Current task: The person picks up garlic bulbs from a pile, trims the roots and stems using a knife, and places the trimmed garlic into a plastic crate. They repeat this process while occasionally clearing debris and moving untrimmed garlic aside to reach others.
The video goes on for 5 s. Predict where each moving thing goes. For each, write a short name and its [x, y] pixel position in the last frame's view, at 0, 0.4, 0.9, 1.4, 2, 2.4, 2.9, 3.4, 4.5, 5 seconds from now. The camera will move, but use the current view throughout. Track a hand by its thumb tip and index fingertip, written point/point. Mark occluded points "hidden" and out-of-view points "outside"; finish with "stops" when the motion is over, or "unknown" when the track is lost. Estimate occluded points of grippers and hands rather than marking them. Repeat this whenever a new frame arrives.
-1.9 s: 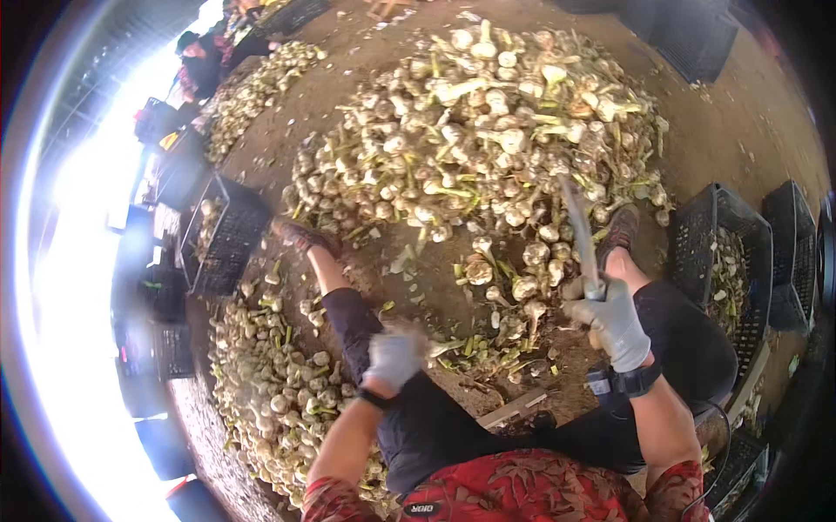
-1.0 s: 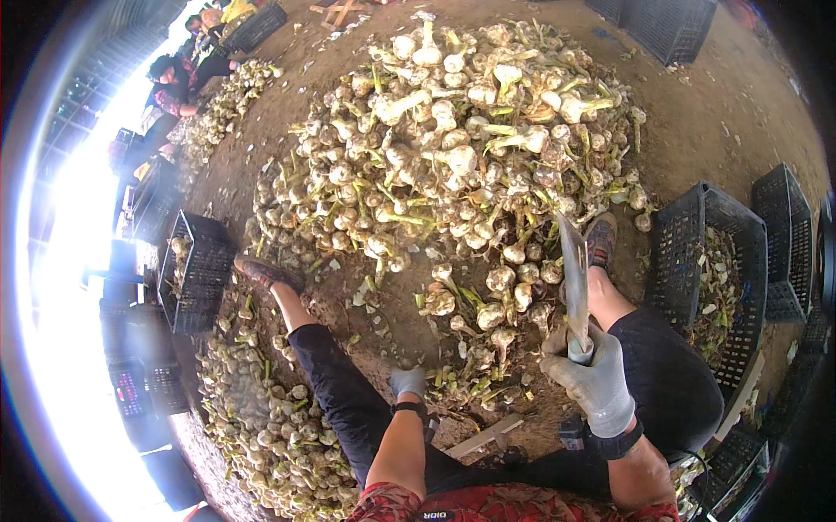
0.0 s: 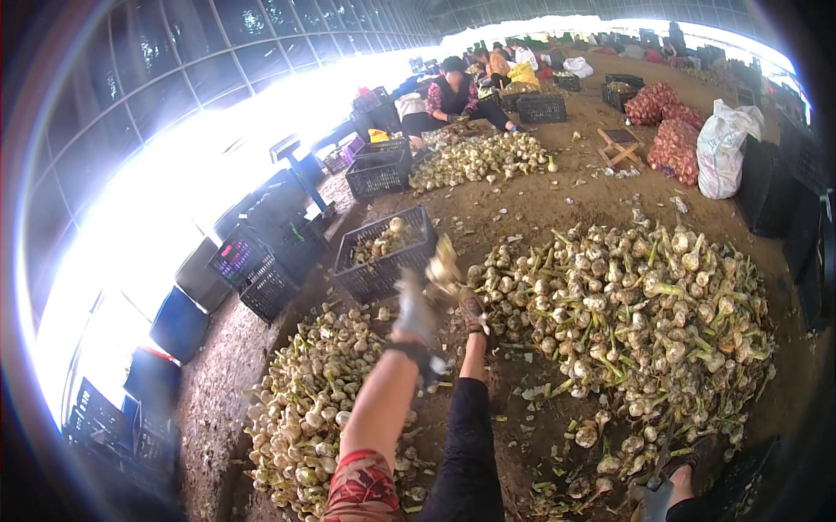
cleaver knife with wooden handle: [676, 470] [663, 472] [730, 473] [735, 473] [734, 477] [729, 470] [694, 463] [699, 468] [742, 476] [621, 489]
garlic bulb: hidden hidden hidden hidden hidden [625, 439] [511, 377] hidden hidden hidden
garlic bulb with stem: hidden hidden hidden hidden hidden hidden hidden hidden [568, 487] [589, 495]
left hand: [410, 271]/[437, 275] [504, 390]/[507, 390] outside [636, 473]/[652, 461] [643, 441]/[646, 433] [621, 460]/[627, 455] [505, 366]/[516, 374] [536, 397]/[536, 395] [561, 502]/[577, 476] [580, 517]/[603, 489]
right hand: [660, 468]/[669, 462] [645, 484]/[654, 482] [696, 487]/[705, 479] [699, 490]/[700, 488] [697, 491]/[699, 491] [694, 490]/[693, 488] [679, 480]/[679, 478] [666, 490]/[675, 481] [703, 499]/[701, 495] [601, 506]/[607, 497]

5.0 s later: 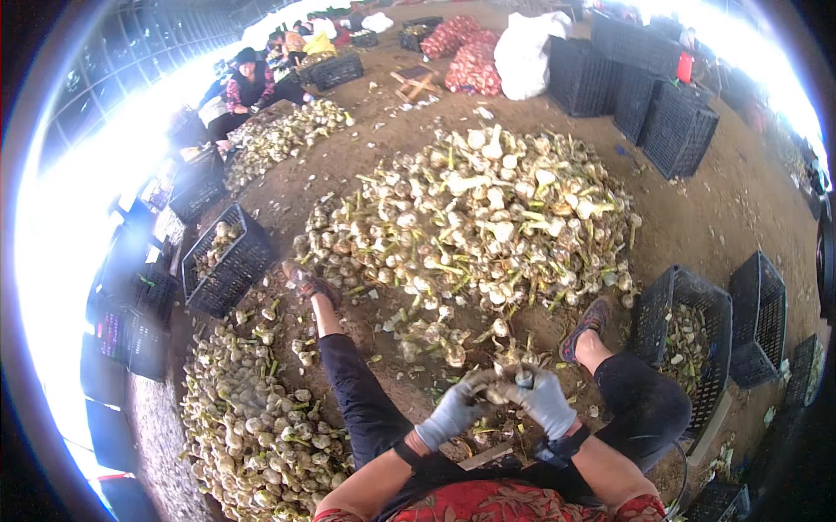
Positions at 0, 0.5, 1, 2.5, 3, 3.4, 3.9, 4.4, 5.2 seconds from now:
cleaver knife with wooden handle: [512, 365] [456, 400] [435, 435] [520, 345] [484, 344] [558, 276] [573, 351] [445, 419] [500, 361]
garlic bulb with stem: [486, 384] [444, 412] [441, 416] [251, 396] hidden hidden hidden hidden hidden
garlic bulb with stem: hidden hidden hidden hidden hidden hidden [492, 373] [454, 398] [408, 426]
left hand: [494, 408]/[496, 373] [462, 425]/[450, 388] [442, 415]/[450, 401] [286, 433]/[277, 414] [308, 462]/[286, 444] [480, 385]/[484, 365] [488, 383]/[488, 368] [449, 404]/[456, 389] [433, 442]/[415, 405]
right hand: [502, 388]/[505, 378] [478, 418]/[478, 403] [468, 444]/[469, 433] [525, 369]/[534, 370] [494, 363]/[503, 359] [539, 315]/[538, 310] [554, 391]/[551, 380] [480, 435]/[481, 419] [519, 392]/[524, 381]

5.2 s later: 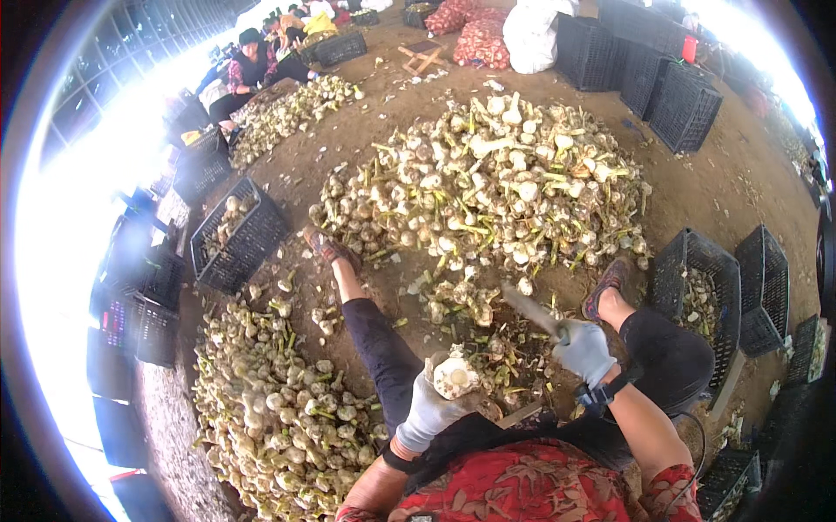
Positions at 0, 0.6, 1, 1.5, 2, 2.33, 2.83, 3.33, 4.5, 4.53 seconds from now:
cleaver knife with wooden handle: [536, 313] [537, 361] [539, 302] [530, 307] [575, 314] [573, 279] [550, 285] [483, 369] [476, 362] [476, 360]
garlic bulb with stem: [455, 378] [416, 369] [342, 376] hidden hidden hidden hidden hidden hidden hidden
garlic bulb with stem: [482, 315] [482, 315] [482, 315] [482, 315] [482, 315] [482, 313] [502, 337] [483, 347] [470, 383] [470, 382]
left hand: [482, 393]/[460, 357] [414, 399]/[427, 382] [350, 382]/[339, 370] [673, 391]/[699, 363] [692, 421]/[716, 395] [494, 338]/[487, 325] [518, 352]/[502, 332] [499, 367]/[484, 335] [474, 411]/[491, 394] [472, 409]/[490, 392]
right hand: [557, 343]/[559, 333] [565, 366]/[573, 363] [552, 335]/[556, 333] [549, 341]/[556, 337] [565, 334]/[568, 330] [564, 312]/[569, 312] [558, 323]/[561, 316] [525, 378]/[526, 366] [517, 382]/[510, 374] [518, 380]/[513, 372]

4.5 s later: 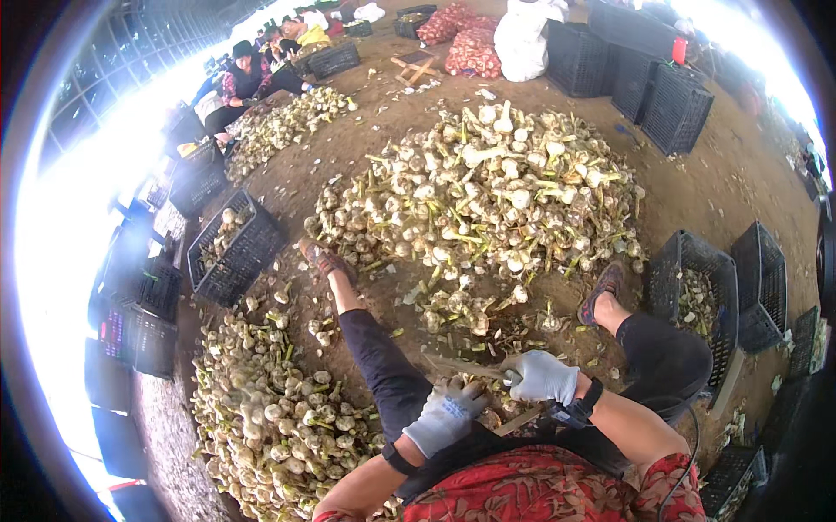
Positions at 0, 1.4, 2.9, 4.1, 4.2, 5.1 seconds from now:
cleaver knife with wooden handle: [473, 367] [537, 330] [552, 309] [477, 402] [476, 401] [457, 406]
garlic bulb with stem: hidden hidden [467, 308] [469, 379] [468, 380] [452, 380]
left hand: [470, 416]/[488, 398] [291, 458]/[278, 426] [459, 299]/[459, 298] [465, 380]/[478, 368] [467, 380]/[478, 368] [475, 397]/[438, 364]
right hand: [515, 385]/[510, 378] [546, 362]/[551, 363] [540, 344]/[543, 344] [506, 403]/[507, 391] [505, 401]/[506, 389] [498, 406]/[497, 393]

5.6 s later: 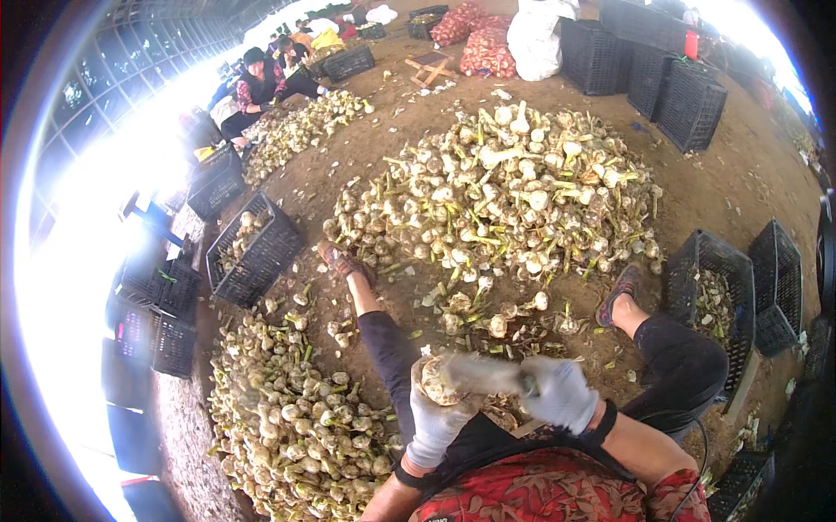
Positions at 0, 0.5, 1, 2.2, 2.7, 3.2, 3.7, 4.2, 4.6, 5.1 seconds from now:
cleaver knife with wooden handle: [490, 375] [542, 333] [531, 371] [533, 331] [498, 374] [502, 390] [477, 413] [518, 343] [534, 331] [491, 423]
garlic bulb with stem: [443, 380] [489, 395] [470, 389] hidden hidden hidden hidden hidden hidden hidden
garlic bulb with stem: [452, 322] [452, 322] [452, 322] [477, 316] [502, 349] [490, 377] [482, 377] [492, 416] [482, 397] [493, 395]
left hand: [476, 396]/[433, 358] [507, 419]/[494, 368] [469, 415]/[494, 397] [477, 335]/[467, 320] [508, 372]/[517, 361] [475, 375]/[498, 370] [467, 358]/[498, 361] [486, 410]/[511, 399] [498, 432]/[495, 377] [479, 369]/[514, 386]
right hand: [525, 389]/[521, 377] [566, 364]/[567, 354] [564, 384]/[566, 375] [543, 365]/[548, 362] [532, 382]/[532, 372] [530, 390]/[529, 379] [522, 410]/[523, 393] [553, 377]/[555, 368] [561, 358]/[555, 353] [537, 419]/[536, 402]

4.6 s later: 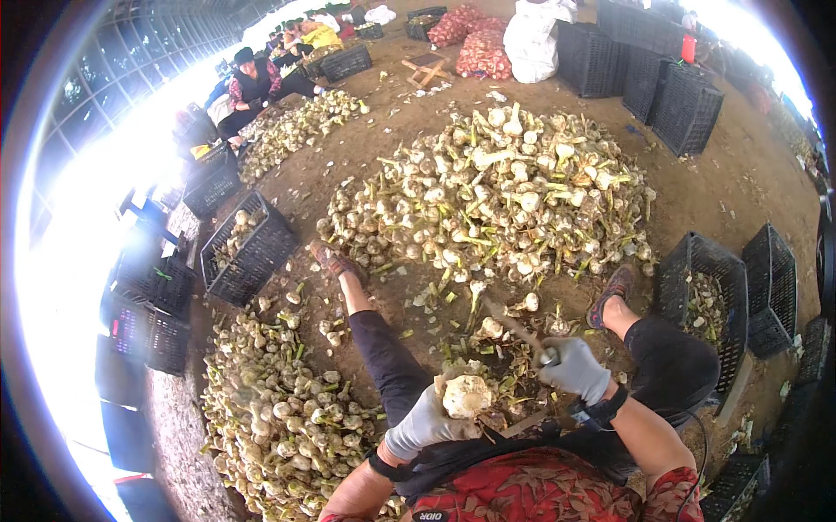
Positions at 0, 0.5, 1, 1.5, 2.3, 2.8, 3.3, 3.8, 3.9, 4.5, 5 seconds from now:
cleaver knife with wooden handle: [521, 331] [478, 422] [517, 346] [477, 379] [561, 295] [545, 308] [484, 374] [519, 339] [562, 335] [479, 377] [544, 319]
garlic bulb with stem: [466, 395] [480, 394] [459, 425] [476, 397] hidden hidden hidden hidden hidden hidden hidden
garlic bulb with stem: [491, 328] [491, 328] [491, 328] [491, 328] [491, 328] [494, 344] [484, 356] [472, 401] [482, 424] [481, 397] hidden
left hand: [483, 431]/[481, 377] [466, 369]/[501, 386] [475, 437]/[478, 402] [478, 417]/[498, 397] [380, 363]/[369, 346] [499, 348]/[482, 339] [468, 354]/[482, 348] [494, 413]/[482, 382] [500, 434]/[483, 384] [480, 410]/[500, 395] [293, 438]/[278, 411]
right hand: [547, 358]/[542, 354] [523, 419]/[522, 401] [541, 367]/[546, 359] [513, 399]/[503, 382] [554, 339]/[556, 333] [548, 341]/[550, 334] [522, 384]/[520, 369] [543, 372]/[544, 365] [575, 354]/[578, 349] [520, 390]/[515, 380] [560, 356]/[562, 353]

